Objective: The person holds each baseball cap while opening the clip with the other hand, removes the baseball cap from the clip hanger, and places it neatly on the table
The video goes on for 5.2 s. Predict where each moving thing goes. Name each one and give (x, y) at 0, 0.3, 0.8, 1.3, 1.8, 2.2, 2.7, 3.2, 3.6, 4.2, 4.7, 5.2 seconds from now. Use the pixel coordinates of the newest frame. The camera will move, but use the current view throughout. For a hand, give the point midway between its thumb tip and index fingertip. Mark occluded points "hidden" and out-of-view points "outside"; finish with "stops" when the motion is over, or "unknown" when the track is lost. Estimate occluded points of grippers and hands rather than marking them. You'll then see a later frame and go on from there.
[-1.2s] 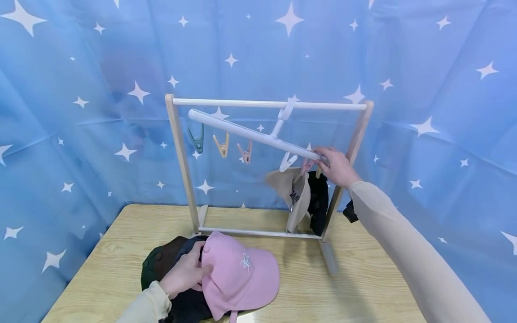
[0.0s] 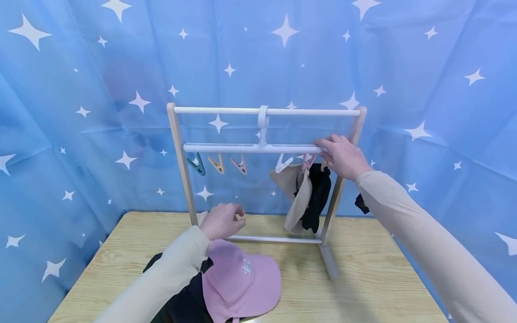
beige baseball cap: (295, 193) (295, 193) (295, 199) (294, 206) (295, 208) (297, 211) (295, 216) (294, 225) (289, 238) (270, 246) (261, 259) (254, 275)
white hanger with colored clips: (260, 149) (259, 149) (259, 149) (258, 147) (258, 149) (258, 151) (261, 150) (268, 150) (266, 148) (273, 148) (270, 146) (274, 153)
left hand: (251, 221) (278, 212) (312, 188) (311, 188) (313, 190) (316, 189) (307, 193) (311, 202) (303, 204) (276, 217) (257, 229) (240, 254)
right hand: (323, 150) (323, 149) (323, 149) (329, 147) (322, 159) (317, 159) (318, 163) (318, 165) (313, 166) (319, 169) (316, 174) (316, 177)

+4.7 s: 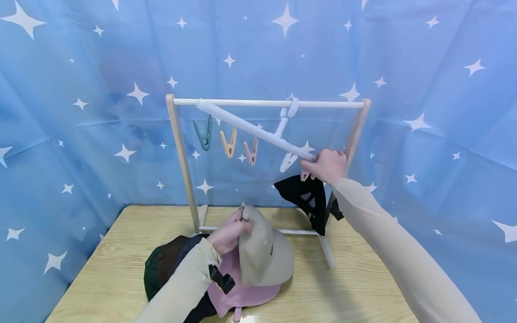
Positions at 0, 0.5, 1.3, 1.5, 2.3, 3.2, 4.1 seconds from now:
beige baseball cap: (263, 249) (258, 263) (269, 277) stops
black baseball cap: (306, 198) (306, 198) (306, 198) (306, 198) (306, 198) (306, 198) (309, 211)
white hanger with colored clips: (271, 138) (275, 146) (270, 144) (265, 139) (262, 147) (259, 145) (258, 144)
left hand: (258, 221) (242, 245) (231, 248) (230, 242) (259, 231) (297, 214) (325, 195)
right hand: (316, 167) (317, 169) (313, 163) (312, 170) (321, 164) (328, 156) (330, 159)

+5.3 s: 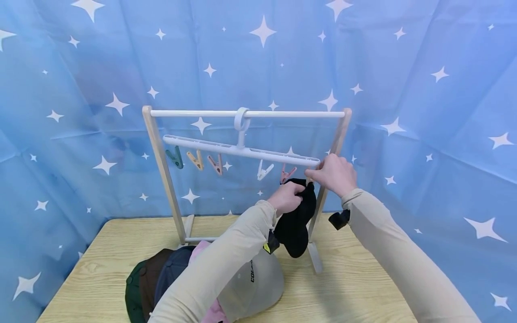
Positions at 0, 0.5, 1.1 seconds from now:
black baseball cap: (296, 219) (293, 217) (293, 241)
white hanger with colored clips: (240, 151) (241, 152) (250, 157)
left hand: (307, 198) (311, 197) (302, 208)
right hand: (320, 178) (323, 174) (322, 167)

